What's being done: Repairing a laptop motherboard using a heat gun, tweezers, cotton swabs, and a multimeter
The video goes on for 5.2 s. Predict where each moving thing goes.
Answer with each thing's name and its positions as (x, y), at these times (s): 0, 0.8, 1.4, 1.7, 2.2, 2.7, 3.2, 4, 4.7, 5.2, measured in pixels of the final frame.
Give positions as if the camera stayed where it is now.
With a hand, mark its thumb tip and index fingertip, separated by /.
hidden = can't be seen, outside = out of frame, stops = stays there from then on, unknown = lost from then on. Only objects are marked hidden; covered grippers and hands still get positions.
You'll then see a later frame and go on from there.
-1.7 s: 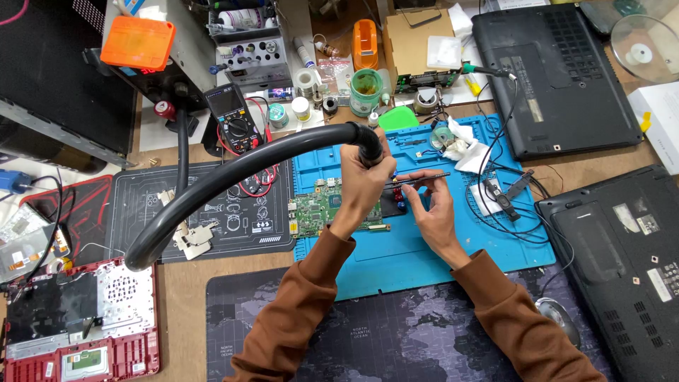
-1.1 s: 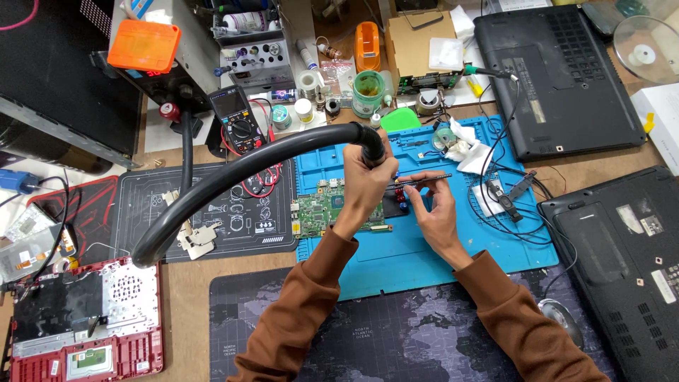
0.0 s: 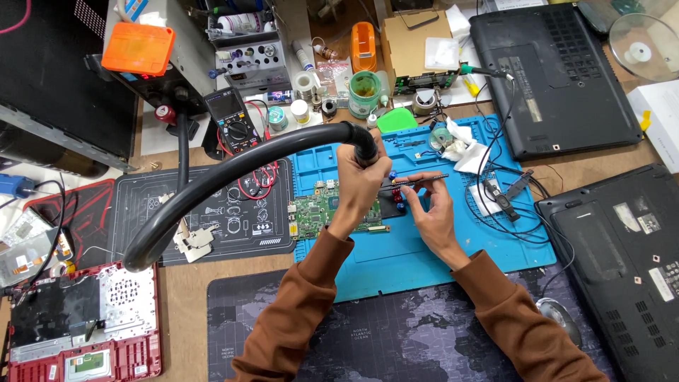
black heat gun with hose: (365, 151) (365, 151) (363, 152) (360, 152) (362, 155) (370, 153) (358, 149) (367, 151) (345, 147) (308, 150)
metal tweezers: (415, 181) (415, 182) (415, 182) (415, 181) (414, 183) (416, 183) (413, 181) (416, 182) (418, 180) (401, 149)
left hand: (388, 165)/(382, 172) (388, 163)/(382, 172) (386, 162)/(380, 171) (382, 162)/(379, 169) (386, 164)/(381, 171) (390, 161)/(386, 169) (383, 159)/(376, 167) (389, 161)/(385, 169) (372, 154)/(369, 160) (339, 157)/(330, 164)
right hand: (403, 185)/(407, 180) (402, 185)/(405, 180) (403, 185)/(406, 180) (405, 185)/(411, 181) (401, 188)/(406, 181) (402, 186)/(407, 181) (403, 185)/(408, 180) (402, 186)/(407, 181) (407, 183)/(413, 178) (393, 153)/(396, 148)

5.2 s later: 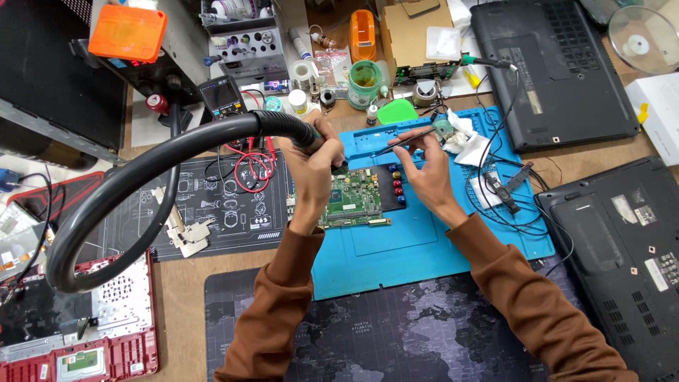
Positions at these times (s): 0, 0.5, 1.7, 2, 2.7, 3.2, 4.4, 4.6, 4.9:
black heat gun with hose: (312, 141) (313, 140) (372, 149) (386, 148) (381, 147) (383, 148) (383, 149) (375, 146) (376, 151)
metal tweezers: (404, 141) (401, 140) (425, 175) (427, 176) (425, 177) (424, 178) (423, 178) (418, 178) (417, 178)
left hand: (343, 148)/(335, 155) (346, 148)/(337, 154) (395, 159)/(390, 169) (401, 161)/(398, 169) (398, 162)/(393, 172) stops
right hand: (396, 145)/(400, 140) (394, 146)/(396, 139) (414, 176)/(419, 173) (414, 178)/(420, 174) (413, 179)/(419, 175) (413, 181)/(419, 177) (409, 181)/(414, 178) stops

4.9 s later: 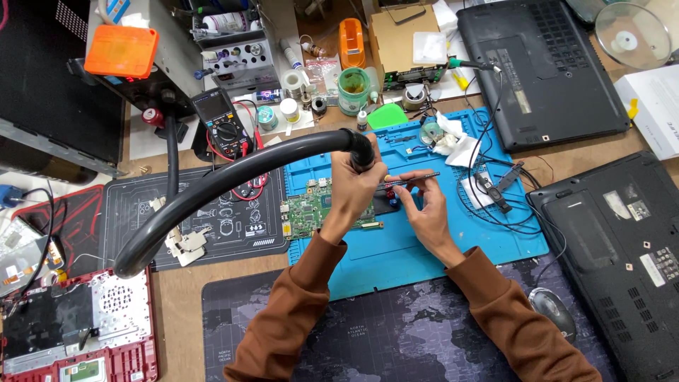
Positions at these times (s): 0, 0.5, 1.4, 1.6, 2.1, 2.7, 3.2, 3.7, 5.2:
black heat gun with hose: (362, 156) (366, 153) (362, 153) (362, 156) (358, 154) (327, 149) (299, 153) (304, 153) (361, 161)
metal tweezers: (406, 181) (407, 181) (406, 181) (407, 182) (407, 182) (408, 178) (391, 149) (388, 150) (409, 184)
left hand: (382, 166)/(376, 173) (386, 165)/(380, 170) (382, 164)/(375, 174) (383, 166)/(375, 176) (382, 165)/(376, 174) (356, 159)/(350, 165) (332, 162)/(323, 170) (334, 161)/(323, 170) (382, 173)/(376, 181)
right hand: (394, 185)/(399, 180) (395, 185)/(399, 180) (396, 186)/(399, 181) (395, 186)/(399, 181) (396, 185)/(398, 182) (400, 182)/(405, 175) (384, 153)/(385, 148) (381, 155)/(383, 149) (397, 188)/(402, 185)

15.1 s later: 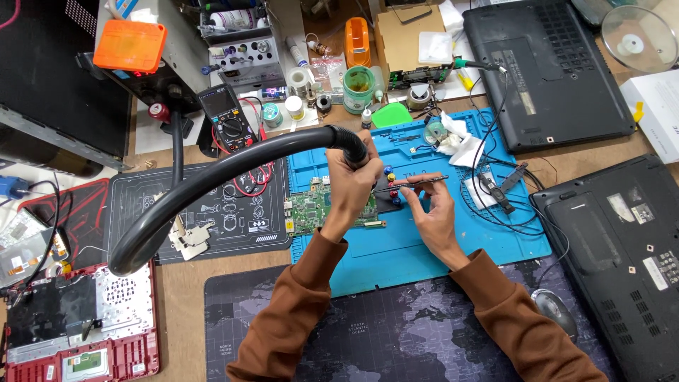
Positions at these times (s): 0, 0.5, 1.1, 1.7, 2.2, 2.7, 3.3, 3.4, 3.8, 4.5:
black heat gun with hose: (355, 153) (325, 143) (314, 145) (322, 147) (324, 148) (321, 148) (340, 155) (353, 162) (362, 159) (360, 157)
metal tweezers: (414, 183) (418, 166) (396, 150) (410, 161) (392, 156) (386, 157) (409, 160) (411, 169) (414, 182) (409, 188)
left hand: (381, 165)/(376, 173) (353, 154)/(344, 158) (343, 156)/(333, 162) (350, 160)/(344, 165) (354, 160)/(345, 165) (349, 160)/(341, 166) (367, 167)/(363, 173) (380, 175)/(376, 180) (386, 171)/(382, 178) (383, 170)/(379, 177)
right hand: (402, 187)/(406, 183) (404, 170)/(410, 165) (387, 154)/(390, 150) (399, 164)/(402, 158) (384, 159)/(385, 156) (378, 161)/(379, 157) (394, 162)/(398, 160) (399, 170)/(405, 168) (400, 186)/(407, 182) (398, 192)/(402, 189)

